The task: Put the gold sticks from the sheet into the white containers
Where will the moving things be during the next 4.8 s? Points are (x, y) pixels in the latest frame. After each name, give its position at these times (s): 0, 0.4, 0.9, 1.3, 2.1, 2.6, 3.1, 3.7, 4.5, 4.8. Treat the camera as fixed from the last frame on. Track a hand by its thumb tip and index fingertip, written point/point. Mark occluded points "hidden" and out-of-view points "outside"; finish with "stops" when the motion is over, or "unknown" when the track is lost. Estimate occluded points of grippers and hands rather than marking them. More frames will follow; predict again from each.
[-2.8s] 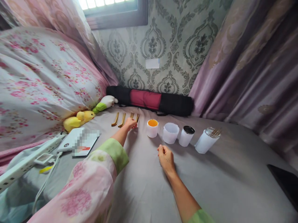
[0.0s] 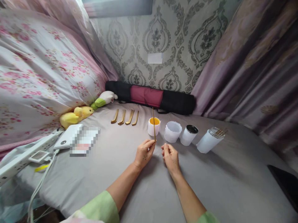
gold stick with curved tip: (154, 125) (165, 128) (169, 139) (174, 140) (174, 142) (176, 143) (176, 143) (177, 144) stops
left hand: (155, 145)/(159, 142) (156, 148)/(160, 143) (157, 150)/(162, 146) (157, 150)/(161, 147) (157, 150)/(161, 148) (157, 147)/(159, 146) (160, 147)/(162, 149) (163, 152)/(166, 152) stops
right hand: (166, 144)/(162, 149) (169, 144)/(164, 145) (169, 145)/(167, 142) (169, 147)/(167, 142) (169, 144)/(166, 143) (172, 143)/(168, 143) (174, 144)/(170, 144) (176, 145)/(171, 147) (189, 139)/(183, 140) (195, 136)/(190, 137)

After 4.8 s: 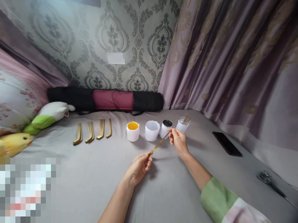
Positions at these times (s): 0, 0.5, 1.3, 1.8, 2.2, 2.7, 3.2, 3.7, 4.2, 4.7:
gold stick with curved tip: (160, 142) (161, 143) (173, 138) (190, 130) (202, 123) (206, 112) (201, 108) (196, 109) (189, 114) (186, 116)
left hand: (149, 154)/(151, 154) (149, 154)/(149, 154) (144, 152)/(147, 151) stops
right hand: (173, 129)/(168, 131) (174, 130)/(171, 133) (188, 126)/(185, 128) (208, 118)/(205, 119) (223, 107)/(218, 111) (228, 96)/(223, 99) (222, 91)/(216, 94) (208, 94)/(204, 96) (197, 98)/(193, 101) (191, 104)/(188, 106)

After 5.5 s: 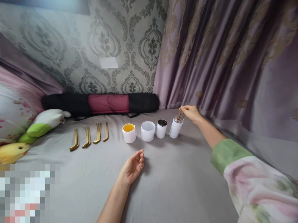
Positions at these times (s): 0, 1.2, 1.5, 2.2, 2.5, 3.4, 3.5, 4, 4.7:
left hand: (140, 153)/(142, 151) (140, 153)/(142, 151) (140, 153)/(142, 151) (140, 153)/(142, 151) (140, 153)/(142, 151) (140, 153)/(142, 151) (139, 153)/(141, 151) (139, 153)/(141, 151) (129, 145)/(129, 144)
right hand: (181, 107)/(179, 110) (180, 111)/(178, 112) (180, 111)/(178, 113) (180, 112)/(178, 112) (181, 111)/(179, 112) (195, 110)/(192, 111) (194, 113)/(191, 114) (162, 138)/(159, 142) (143, 148)/(141, 152)

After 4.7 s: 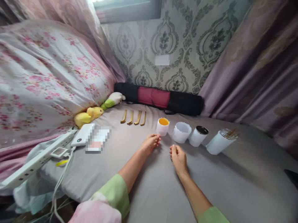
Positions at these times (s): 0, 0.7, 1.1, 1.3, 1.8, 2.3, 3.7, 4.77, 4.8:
gold stick with curved tip: hidden (145, 118) (145, 118) (145, 118) (145, 118) (145, 118) (146, 116) (149, 124) (149, 124)
left hand: (160, 137)/(160, 137) (144, 124)/(145, 123) (144, 123)/(144, 122) (144, 124)/(144, 122) (143, 125)/(144, 123) (143, 125)/(144, 123) (145, 123)/(146, 123) (151, 130)/(152, 129) (152, 131)/(152, 129)

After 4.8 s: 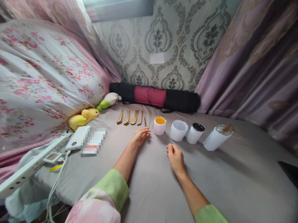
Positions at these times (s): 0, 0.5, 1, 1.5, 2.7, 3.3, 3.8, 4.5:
gold stick with curved tip: (145, 123) (147, 128) (149, 127) (158, 126) (175, 140) (178, 140) (180, 142) (182, 143)
left hand: (148, 131)/(149, 129) (153, 134)/(153, 133) (156, 138)/(158, 136) (161, 145)/(164, 141) (163, 151)/(168, 148) (163, 150)/(167, 149) (164, 148)/(167, 147) (168, 148)/(170, 149)
right hand: (170, 145)/(166, 148) (170, 145)/(167, 148) (170, 145)/(167, 148) (172, 145)/(168, 145) (174, 144)/(171, 142) (173, 144)/(171, 143) (176, 144)/(174, 144) (178, 145)/(175, 145)

